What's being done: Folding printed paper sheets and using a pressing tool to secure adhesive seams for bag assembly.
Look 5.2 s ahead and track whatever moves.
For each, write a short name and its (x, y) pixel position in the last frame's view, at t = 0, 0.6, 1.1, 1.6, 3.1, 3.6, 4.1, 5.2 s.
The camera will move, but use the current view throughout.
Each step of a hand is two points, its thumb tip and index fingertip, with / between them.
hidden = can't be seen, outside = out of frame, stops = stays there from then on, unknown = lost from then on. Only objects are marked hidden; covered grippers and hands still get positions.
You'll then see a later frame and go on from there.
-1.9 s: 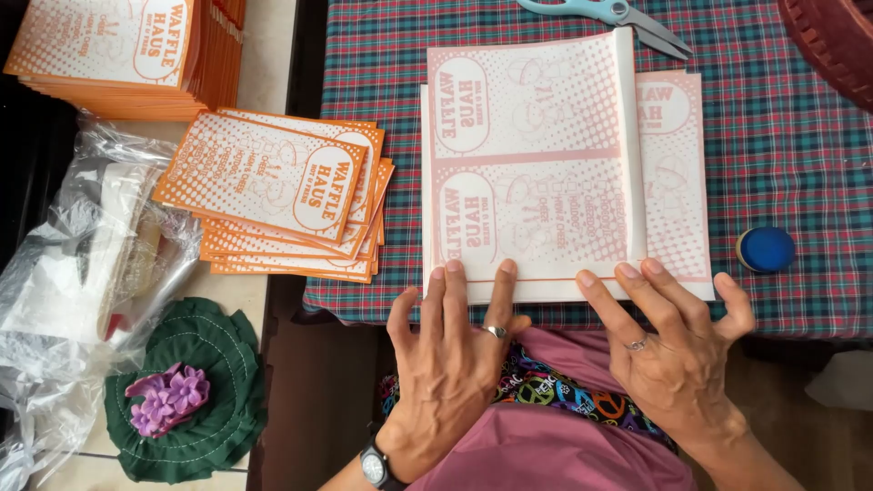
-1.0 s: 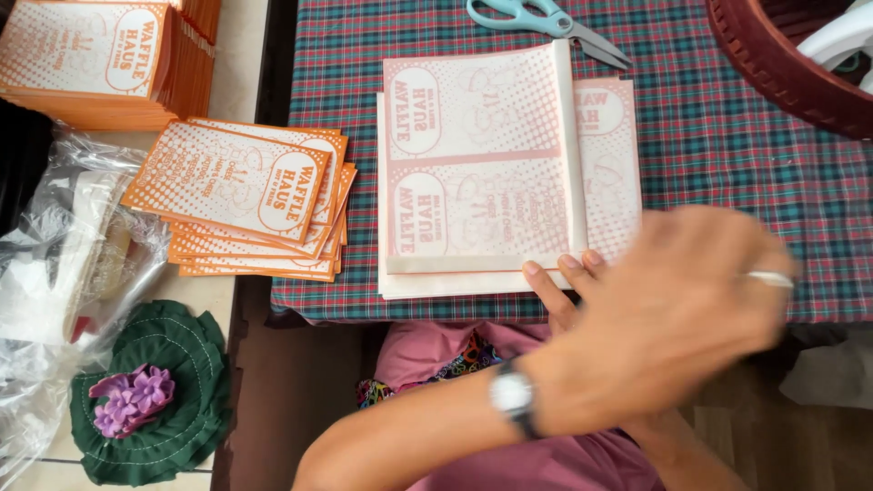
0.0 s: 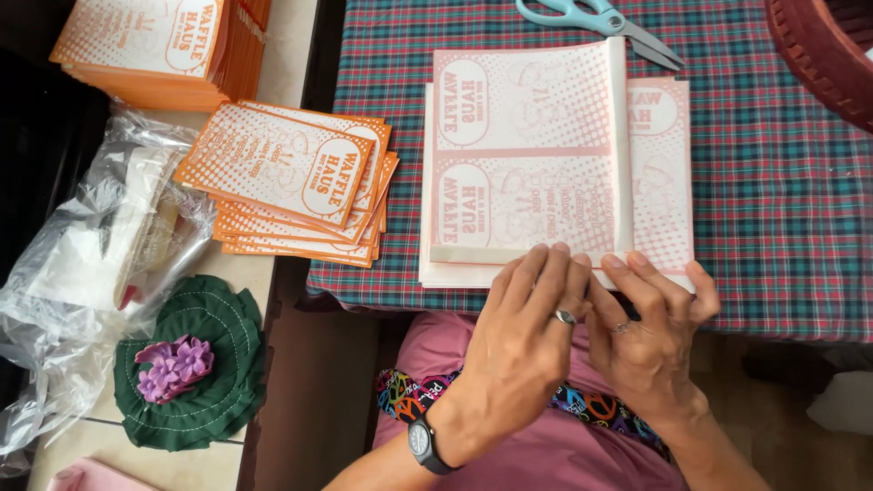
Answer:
round blue pressing tool: hidden hidden hidden hidden (579, 261) (667, 256) (763, 246) (757, 248)
Waffle Haus paper bag sheet with folded seams: (529, 153) (524, 154) (520, 153) (525, 150) (529, 152) (531, 150) (516, 184) (527, 361)
left hand: (568, 308)/(582, 257) (460, 272)/(477, 270) (527, 288)/(522, 271) (448, 269)/(455, 240) (564, 297)/(557, 258) (563, 295)/(539, 260) (547, 304)/(524, 292) (573, 377)/(596, 366)
right hand: (586, 295)/(584, 276) (598, 278)/(574, 270) (627, 288)/(625, 264) (648, 287)/(620, 268) (577, 306)/(583, 268) (649, 265)/(674, 269) (742, 246)/(758, 244) (623, 359)/(629, 337)

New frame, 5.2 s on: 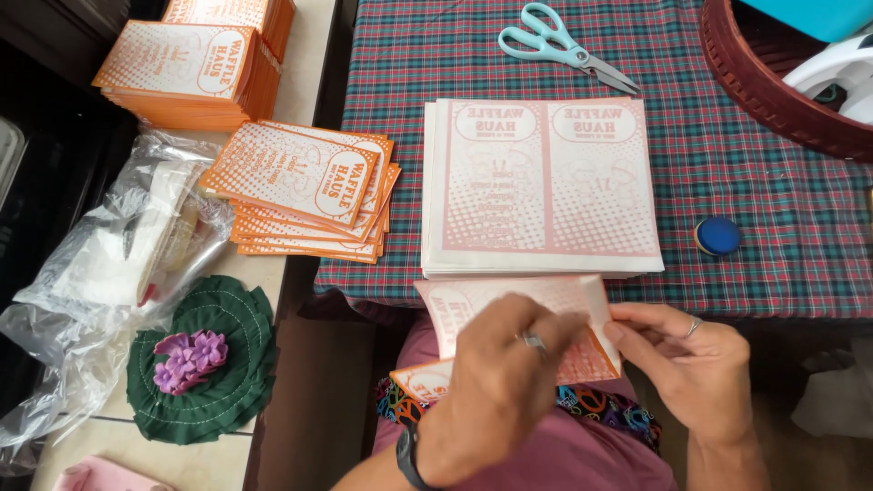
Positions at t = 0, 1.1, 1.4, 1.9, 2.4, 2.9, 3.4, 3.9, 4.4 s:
Waffle Haus paper bag sheet with folded seams: (525, 327) (522, 341) (522, 340) (528, 337) (594, 297) (534, 168) (531, 168) (532, 170) (538, 166)
left hand: (566, 326)/(584, 314) (511, 291)/(511, 295) (510, 302)/(497, 310) (513, 305)/(512, 309) (545, 279)/(566, 271) (490, 256)/(503, 248) (507, 249)/(502, 250) (506, 235)/(510, 233) (503, 235)/(513, 229)
right hand: (609, 332)/(613, 311) (595, 361)/(593, 353) (592, 364)/(588, 354) (590, 374)/(595, 328) (649, 318)/(657, 291) (585, 238)/(573, 241) (583, 242)/(571, 241) (580, 244)/(574, 244) (714, 246)/(707, 233)

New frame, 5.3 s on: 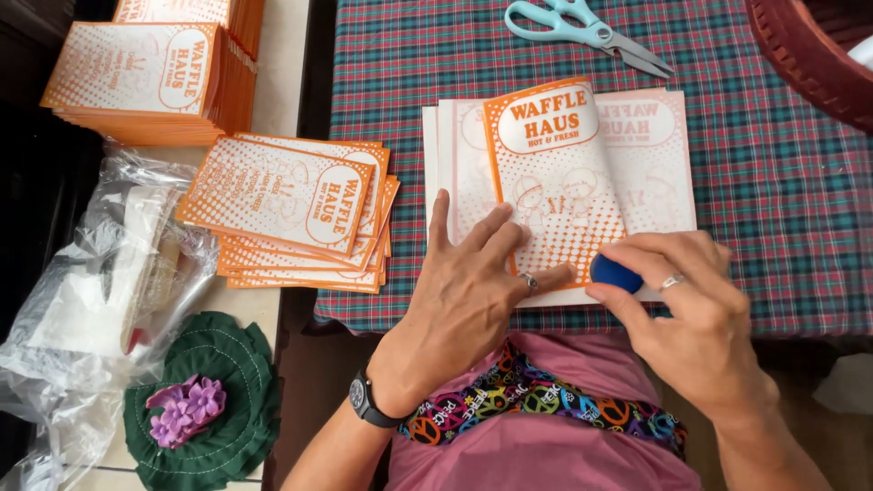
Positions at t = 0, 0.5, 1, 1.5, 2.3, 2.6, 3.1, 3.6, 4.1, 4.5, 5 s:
round blue pressing tool: (615, 273) (595, 124) (590, 263) (616, 275) (791, 256) (789, 255) (794, 255) stops
Waffle Haus paper bag sheet with folded seams: (554, 187) (558, 193) (549, 191) (557, 192) (353, 199) (302, 211) (286, 210) stops
thin bunch of flat Waffle Haus printed sheets: (570, 199) (570, 199) (570, 199) (570, 199) (570, 199) (570, 199) (555, 188) (559, 194) stops
left hand: (528, 281)/(579, 267) (523, 291)/(574, 270) (521, 273)/(537, 222) (511, 288)/(540, 263) (243, 245)/(227, 250) (221, 210)/(211, 223) (479, 269)/(460, 233) (489, 301)/(453, 261) (488, 309)/(452, 273) (468, 247)/(392, 199) (514, 246)/(418, 187)
right hand: (588, 280)/(606, 254) (576, 153)/(583, 108) (571, 285)/(573, 243) (597, 292)/(603, 259) (755, 249)/(805, 221) (748, 247)/(792, 218) (669, 280)/(671, 255) (656, 297)/(662, 255) (651, 300)/(650, 267) (684, 212)/(714, 163) (648, 243)/(698, 185)

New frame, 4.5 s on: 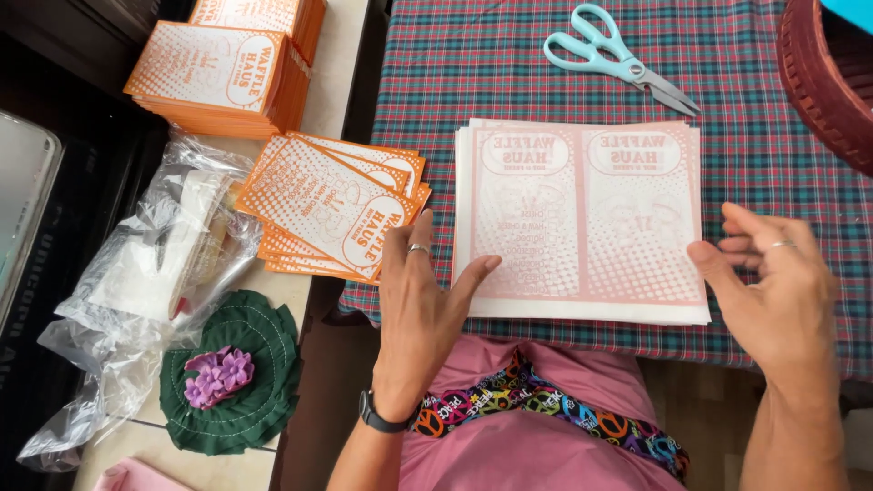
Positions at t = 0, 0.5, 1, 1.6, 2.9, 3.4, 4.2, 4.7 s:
thin bunch of flat Waffle Haus printed sheets: (581, 220) (580, 223) (582, 224) (577, 246) (640, 339) (659, 210) (576, 214) (603, 200)
left hand: (491, 260)/(425, 210) (533, 264)/(450, 201) (588, 330)/(582, 283) (574, 329)/(580, 298) (632, 423)/(637, 384) (542, 224)/(504, 265) (498, 205)/(505, 198) (514, 197)/(510, 175)
right hand: (696, 249)/(729, 207) (659, 275)/(713, 225) (594, 218)/(615, 130) (577, 251)/(571, 167) (720, 342)/(737, 302) (767, 234)/(770, 157) (718, 224)/(733, 222) (767, 223)/(794, 218)

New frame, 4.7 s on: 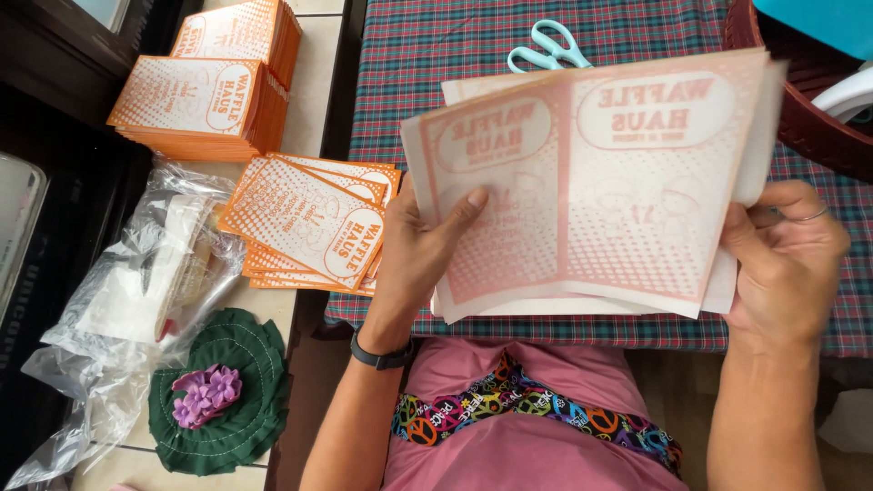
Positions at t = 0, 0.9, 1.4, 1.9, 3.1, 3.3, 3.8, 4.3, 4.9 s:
thin bunch of flat Waffle Haus printed sheets: (566, 194) (563, 146) (593, 183) (587, 182) (592, 184) (593, 186) (594, 175) (600, 167) (566, 186)
left hand: (481, 196)/(477, 176) (489, 189)/(370, 123) (506, 209)/(486, 172) (507, 210)/(494, 199) (511, 214)/(509, 205) (514, 214)/(502, 199) (511, 200)/(502, 186) (517, 197)/(506, 187) (498, 206)/(444, 155)
right hand: (723, 206)/(747, 200) (653, 193)/(675, 194) (652, 202)/(725, 148) (651, 202)/(696, 171) (649, 209)/(696, 168) (653, 210)/(705, 163) (647, 205)/(715, 146) (649, 197)/(683, 161) (651, 225)/(663, 203)

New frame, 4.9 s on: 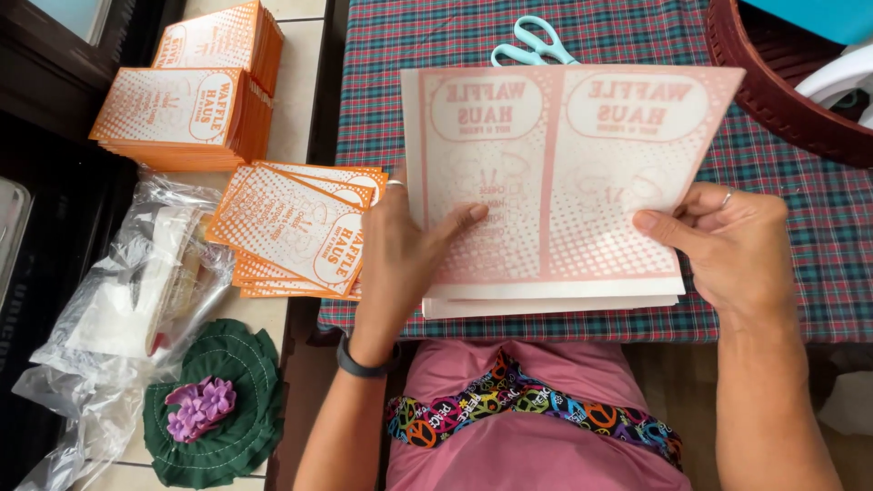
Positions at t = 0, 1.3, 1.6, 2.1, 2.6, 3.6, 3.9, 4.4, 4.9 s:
thin bunch of flat Waffle Haus printed sheets: (550, 184) (547, 208) (544, 208) (546, 204) (539, 207) (546, 204) stops
left hand: (482, 208)/(426, 159) (533, 286)/(537, 288) (534, 287)/(535, 306) (449, 300)/(464, 283) (439, 301)/(458, 284) (456, 281)/(442, 289) (457, 282)/(442, 291) (458, 283)/(443, 293) (456, 280)/(439, 286)
right hand: (637, 220)/(648, 197) (565, 279)/(567, 281) (566, 279)/(565, 281) (560, 281)/(563, 283) (550, 287)/(554, 289) (555, 289)/(555, 277) (555, 290)/(557, 279) stops

